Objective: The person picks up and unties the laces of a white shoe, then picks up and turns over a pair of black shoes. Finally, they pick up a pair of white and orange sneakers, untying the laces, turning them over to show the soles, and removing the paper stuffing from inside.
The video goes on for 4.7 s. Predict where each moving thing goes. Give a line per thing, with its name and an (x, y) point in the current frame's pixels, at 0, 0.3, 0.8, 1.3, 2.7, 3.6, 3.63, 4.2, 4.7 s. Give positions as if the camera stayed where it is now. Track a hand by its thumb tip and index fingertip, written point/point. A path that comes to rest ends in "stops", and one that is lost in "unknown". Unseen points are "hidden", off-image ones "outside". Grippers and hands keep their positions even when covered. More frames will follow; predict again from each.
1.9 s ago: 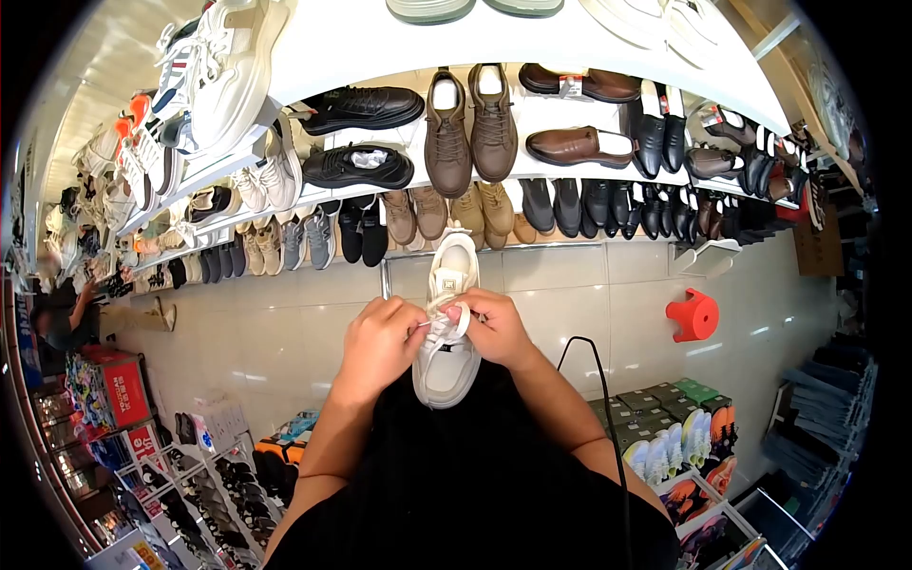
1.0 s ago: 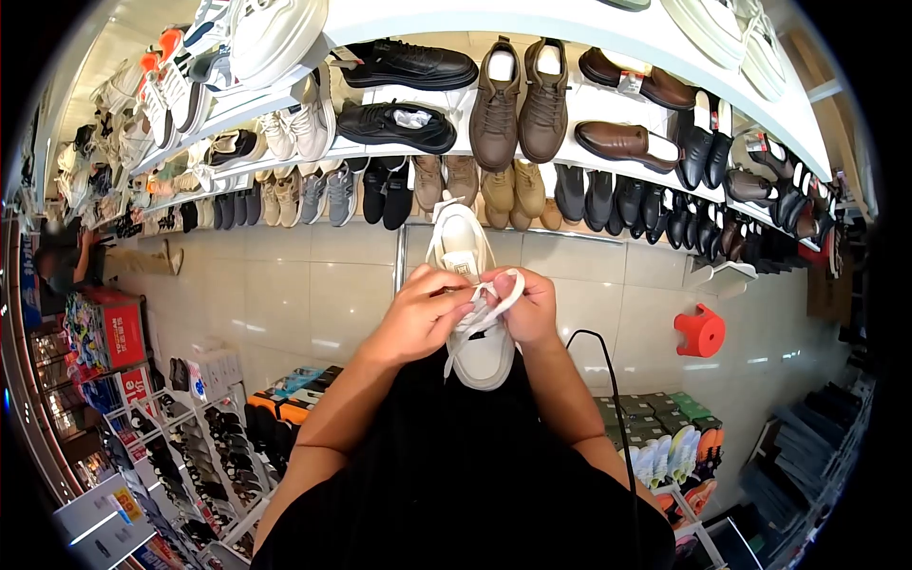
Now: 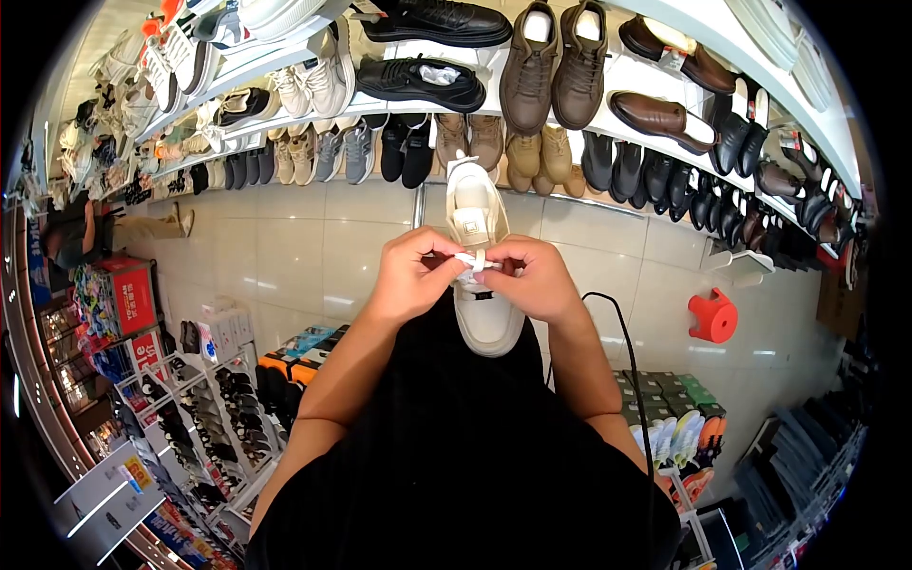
white lace-up sneaker: (482, 256) (466, 252) (465, 235) (439, 232) (431, 200) outside outside outside outside
white lace-up sneaker: (278, 14) (278, 14) (278, 14) (278, 14) (278, 14) outside outside outside outside
left hand: (461, 261)/(458, 255) (454, 274)/(440, 267) (437, 265)/(418, 256) (423, 260)/(409, 254) (360, 379)/(333, 360) outside outside (282, 1)/outside (407, 231)/(410, 218)
right hand: (476, 282)/(478, 266) (467, 291)/(476, 279) (464, 271)/(473, 251) (486, 254)/(477, 249) (435, 323)/(502, 224) outside outside outside (411, 93)/(433, 80)

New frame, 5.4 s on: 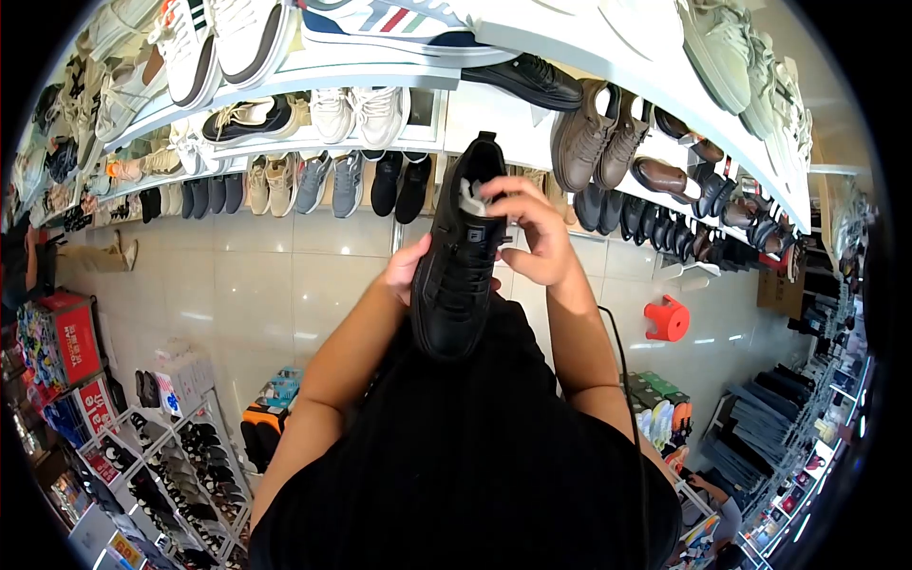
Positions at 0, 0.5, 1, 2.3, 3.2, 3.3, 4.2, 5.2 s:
black lace-up shoe with paper stuffing: (459, 249) (389, 266) (379, 242) (514, 161) (559, 258) (564, 273) (606, 386) (666, 409)
black lace-up shoe with price tag: (527, 80) (506, 75) (522, 85) (539, 114) (689, 236) (695, 247) (707, 391) (716, 430)
left hand: (416, 228)/(487, 238) (361, 267)/(422, 249) (353, 259)/(399, 232) (490, 174)/(508, 147) unknown
right hand: (507, 247)/(498, 196) (512, 83)/(533, 49) (512, 84)/(537, 46) (535, 120)/(544, 80) (718, 291)/(695, 214) (724, 306)/(706, 228) (708, 435)/(738, 384) (733, 427)/(759, 387)

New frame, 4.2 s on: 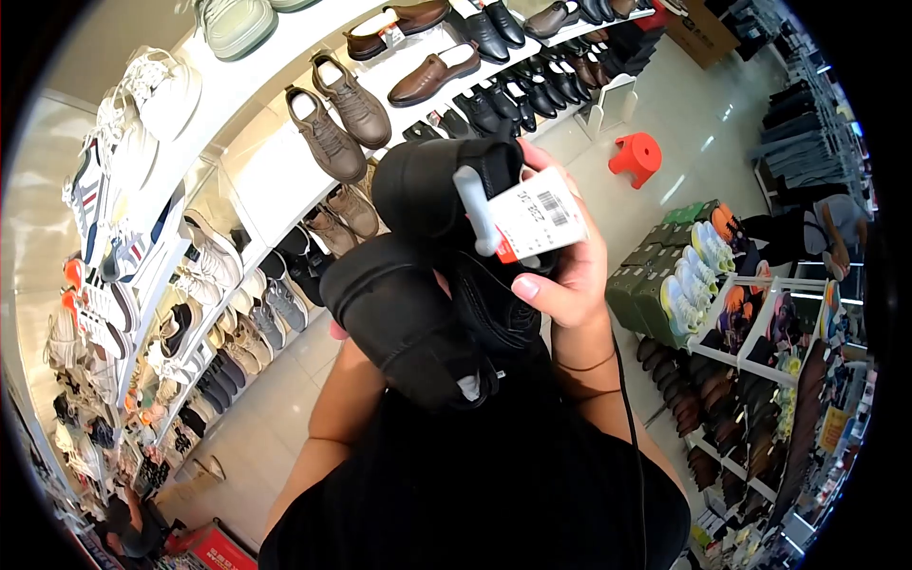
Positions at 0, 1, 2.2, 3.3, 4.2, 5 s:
black lace-up shoe with paper stuffing: (406, 321) (581, 262) (566, 51) (623, 22) outside outside
black lace-up shoe with price tag: (463, 228) (669, 224) (627, 38) outside outside outside
left hand: (345, 297)/(414, 235) (574, 211)/(587, 204) (524, 30)/(569, 36) (612, 17)/(589, 19) outside outside
right hand: (522, 277)/(523, 163) (691, 197)/(676, 119) outside outside outside outside

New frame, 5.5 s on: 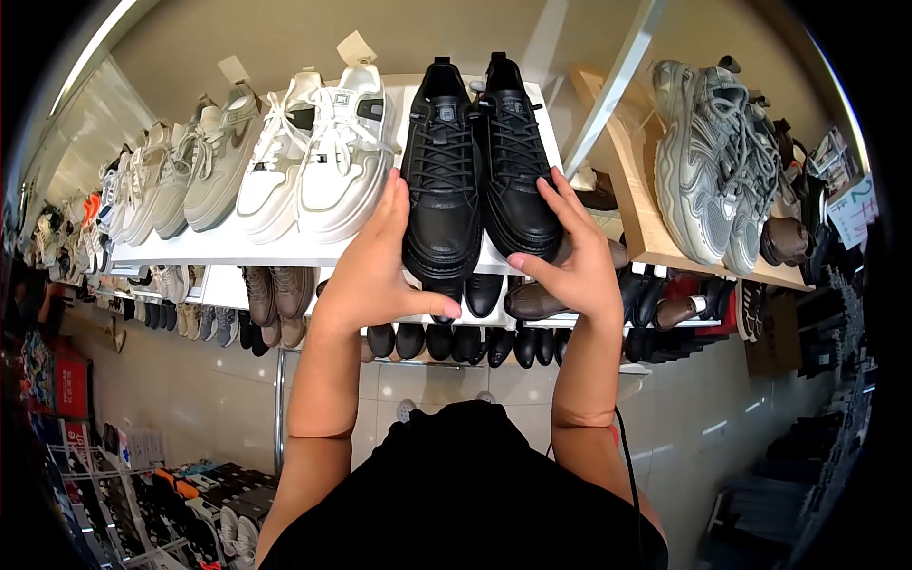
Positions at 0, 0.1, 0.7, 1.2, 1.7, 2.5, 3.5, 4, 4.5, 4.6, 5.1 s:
black lace-up shoe with paper stuffing: (442, 171) (445, 167) (449, 145) stops
left hand: (452, 300)/(399, 178) (454, 288)/(402, 175) (435, 269)/(418, 226) (400, 439)/(400, 438) (466, 461)/(461, 462) (460, 477)/(454, 479) (479, 429)/(476, 431) (593, 416)/(587, 419) (687, 354)/(676, 356) (695, 348)/(685, 350) (739, 332)/(731, 334)
right hand: (515, 260)/(541, 182) (511, 260)/(541, 182) (500, 283)/(552, 242) (468, 448)/(475, 430) (584, 480)/(584, 462) (590, 475)/(592, 459) (609, 463)/(612, 446) (678, 426)/(677, 414) (687, 388)/(687, 378) (689, 382)/(688, 372) (726, 358)/(725, 345)

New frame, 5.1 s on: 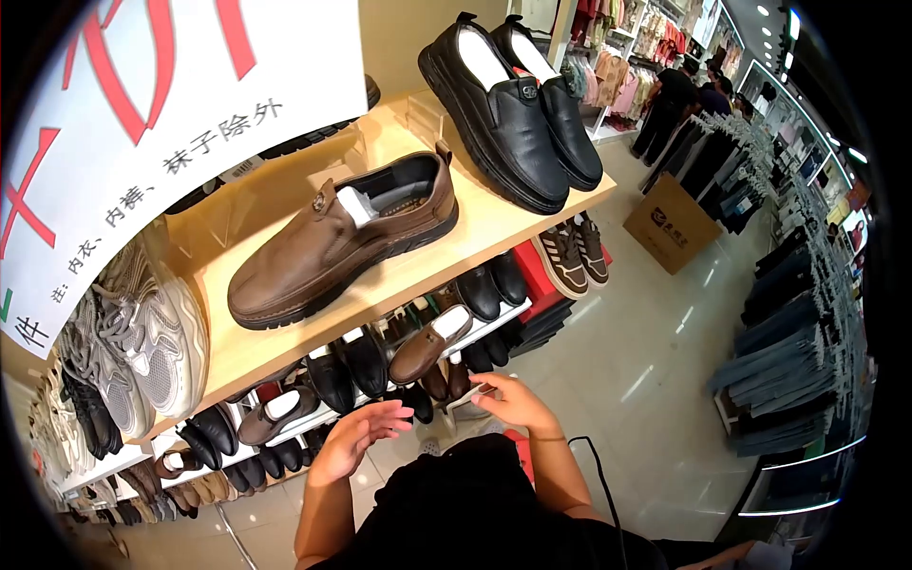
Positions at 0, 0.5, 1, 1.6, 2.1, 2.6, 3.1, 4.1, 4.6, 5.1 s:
black leather loafer: (494, 117) (494, 117) (494, 117) (494, 117) (499, 118) hidden hidden outside (263, 545) outside
black leather loafer with price tag: (550, 105) (550, 105) (550, 105) (550, 105) (562, 103) (657, 173) (507, 472) outside (235, 543) outside
left hand: (364, 420)/(398, 403) (606, 313)/(576, 254) (747, 368)/(735, 201) (572, 170)/(481, 116) (561, 156)/(470, 110) unknown
right hand: (473, 400)/(471, 378) (624, 237)/(624, 206) (621, 210)/(611, 182) (565, 154)/(584, 108) (568, 159)/(582, 98) (673, 309)/(634, 228) (519, 509)/(551, 436) (273, 559)/(243, 522) (236, 523)/(192, 480) outside/(164, 533)

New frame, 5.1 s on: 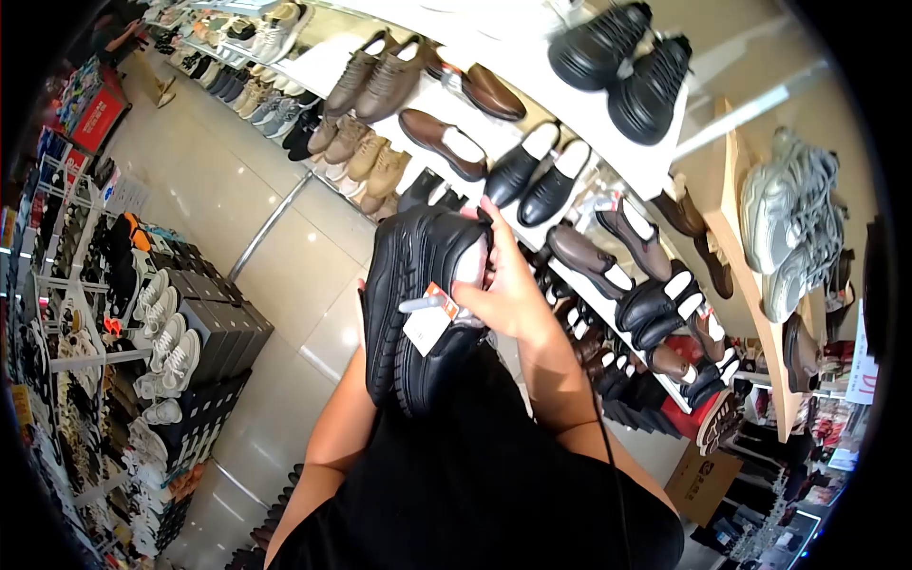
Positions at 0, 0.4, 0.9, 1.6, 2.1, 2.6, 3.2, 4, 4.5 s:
black leather loafer: (383, 306) (228, 300) (178, 225) (195, 136) (180, 92) (171, 103) (178, 106) (232, 67) (234, 74)
black leather loafer with price tag: (435, 302) (260, 283) (202, 198) (212, 102) (194, 74) (173, 86) (180, 92) (248, 61) (240, 66)
left hand: (361, 277)/(418, 239) (204, 302)/(238, 256) (161, 241)/(191, 206) (174, 146)/(208, 131) (164, 98)/(200, 89) (160, 107)/(189, 98) (169, 107)/(196, 101) (219, 70)/(251, 65) (225, 69)/(254, 72)
right hand: (453, 287)/(487, 200) (271, 277)/(300, 180) (210, 196)/(239, 134) (225, 101)/(249, 67) (197, 80)/(228, 46) (177, 91)/(212, 55) (181, 94)/(222, 66) (250, 59)/(292, 52) (247, 58)/(296, 51)

